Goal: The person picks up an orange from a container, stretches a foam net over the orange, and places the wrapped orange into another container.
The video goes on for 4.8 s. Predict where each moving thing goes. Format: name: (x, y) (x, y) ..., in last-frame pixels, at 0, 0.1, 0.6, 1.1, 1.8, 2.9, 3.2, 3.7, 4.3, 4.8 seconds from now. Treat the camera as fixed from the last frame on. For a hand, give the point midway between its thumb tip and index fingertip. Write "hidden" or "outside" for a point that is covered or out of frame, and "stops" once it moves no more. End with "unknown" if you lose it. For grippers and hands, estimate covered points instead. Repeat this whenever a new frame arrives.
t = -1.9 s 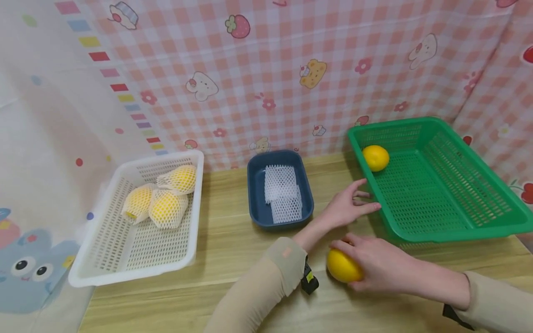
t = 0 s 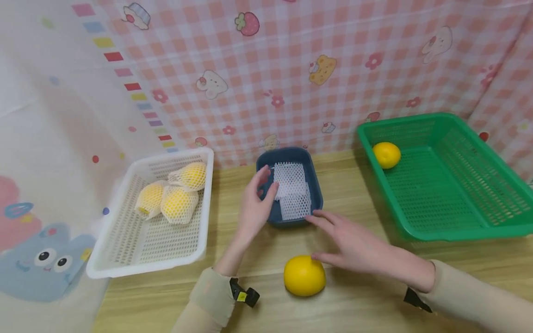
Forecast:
white foam net: (290, 179) (290, 179) (290, 179) (290, 179) (289, 181) (282, 165) (285, 189) (301, 226) (293, 253) (293, 249)
left hand: (273, 174) (266, 178) (259, 195) (261, 200) (261, 200) (256, 193) (261, 193) (281, 210) (291, 227) (286, 227)
right hand: (306, 232) (303, 223) (294, 197) (290, 192) (290, 192) (292, 162) (301, 183) (312, 216) (299, 223) (305, 225)

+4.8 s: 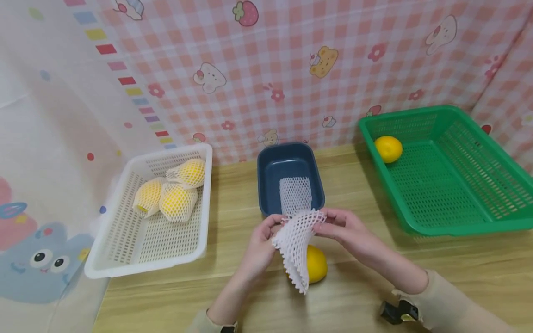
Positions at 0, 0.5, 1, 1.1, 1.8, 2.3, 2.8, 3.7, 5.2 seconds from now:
orange: (311, 265) (311, 265) (311, 265) (311, 265) (311, 265) (306, 259) (305, 231) (308, 204) (299, 197)
white foam net: (296, 246) (306, 259) (308, 256) (309, 256) (306, 263) (306, 253) (305, 216) (306, 186) (297, 195)
left hand: (288, 224) (286, 236) (285, 239) (284, 240) (287, 251) (295, 252) (289, 225) (285, 199) (286, 196)
right hand: (307, 222) (313, 235) (316, 238) (316, 239) (319, 250) (313, 253) (307, 231) (309, 205) (314, 205)

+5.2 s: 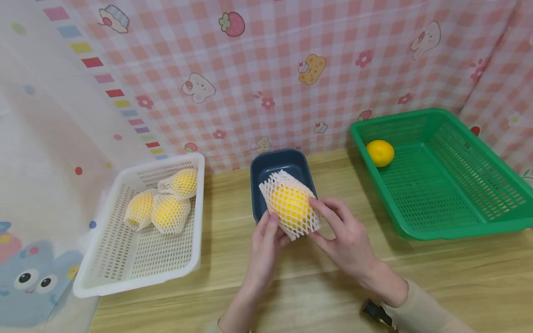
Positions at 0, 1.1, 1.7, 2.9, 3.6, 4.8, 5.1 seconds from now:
orange: (290, 205) (282, 213) (230, 211) (134, 213) (150, 235) (140, 245) (138, 244)
white foam net: (289, 203) (281, 208) (230, 208) (139, 210) (153, 235) (140, 245) (139, 243)
left hand: (278, 204) (276, 205) (232, 203) (143, 209) (152, 235) (154, 221) (164, 199)
right hand: (306, 213) (295, 216) (256, 218) (194, 229) (195, 229) (202, 227) (220, 214)

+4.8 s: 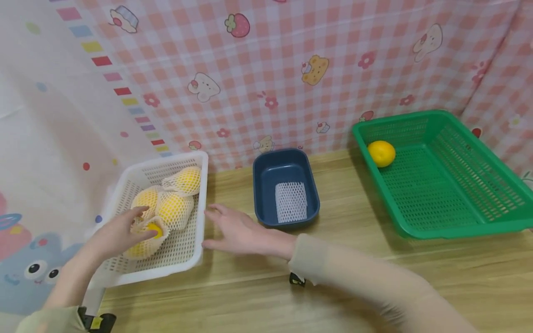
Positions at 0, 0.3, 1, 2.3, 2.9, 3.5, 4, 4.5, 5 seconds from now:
orange: (381, 154) (381, 154) (381, 154) (381, 154) (379, 153) (380, 160) (387, 164) (403, 154) (386, 226)
left hand: (158, 217) (168, 195) (240, 173) (356, 176) (374, 182) (376, 186) stops
right hand: (205, 223) (223, 211) (316, 165) (377, 154) (369, 154) (371, 160) (377, 165) (388, 160) (373, 223)

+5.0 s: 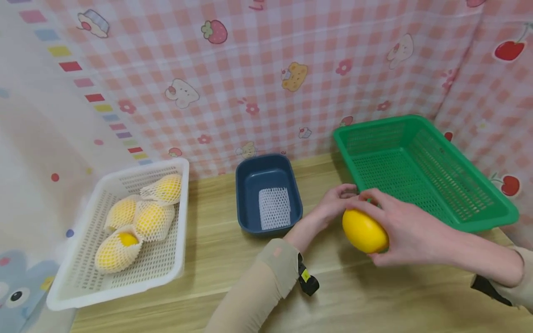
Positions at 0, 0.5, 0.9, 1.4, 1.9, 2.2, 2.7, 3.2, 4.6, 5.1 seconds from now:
orange: (365, 230) (345, 262) (334, 263) (326, 265) (318, 262) stops
white foam net: (274, 208) (274, 208) (274, 208) (274, 208) (274, 208) (274, 208) (274, 208) (268, 210) (282, 217) (273, 251)
left hand: (355, 192) (357, 192) (357, 192) (346, 183) (298, 183) (265, 188) (239, 202) (241, 207) (267, 213) (278, 230)
right hand: (353, 227) (335, 261) (325, 260) (319, 262) (306, 256) (287, 226) (271, 210) (273, 214) (291, 218) (293, 238)

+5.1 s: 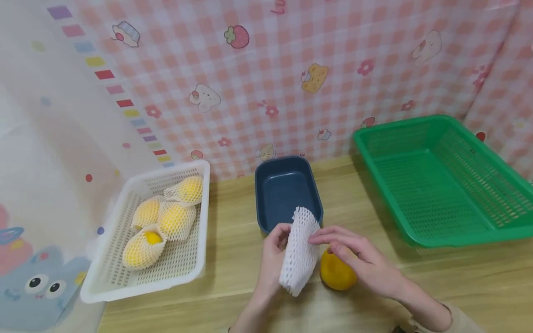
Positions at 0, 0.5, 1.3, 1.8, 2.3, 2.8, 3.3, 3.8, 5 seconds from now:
orange: (339, 268) (339, 268) (339, 268) (339, 268) (339, 268) (339, 268) (337, 260) (327, 248) (304, 214)
white foam net: (299, 252) (318, 260) (328, 246) (341, 262) (339, 259) (345, 267) (339, 255) (329, 228) (299, 192)
left hand: (298, 232) (307, 240) (312, 239) (318, 244) (318, 244) (321, 244) (322, 257) (315, 241) (281, 208)
right hand: (314, 241) (314, 234) (334, 225) (345, 240) (351, 246) (346, 247) (343, 254) (331, 249) (306, 214)

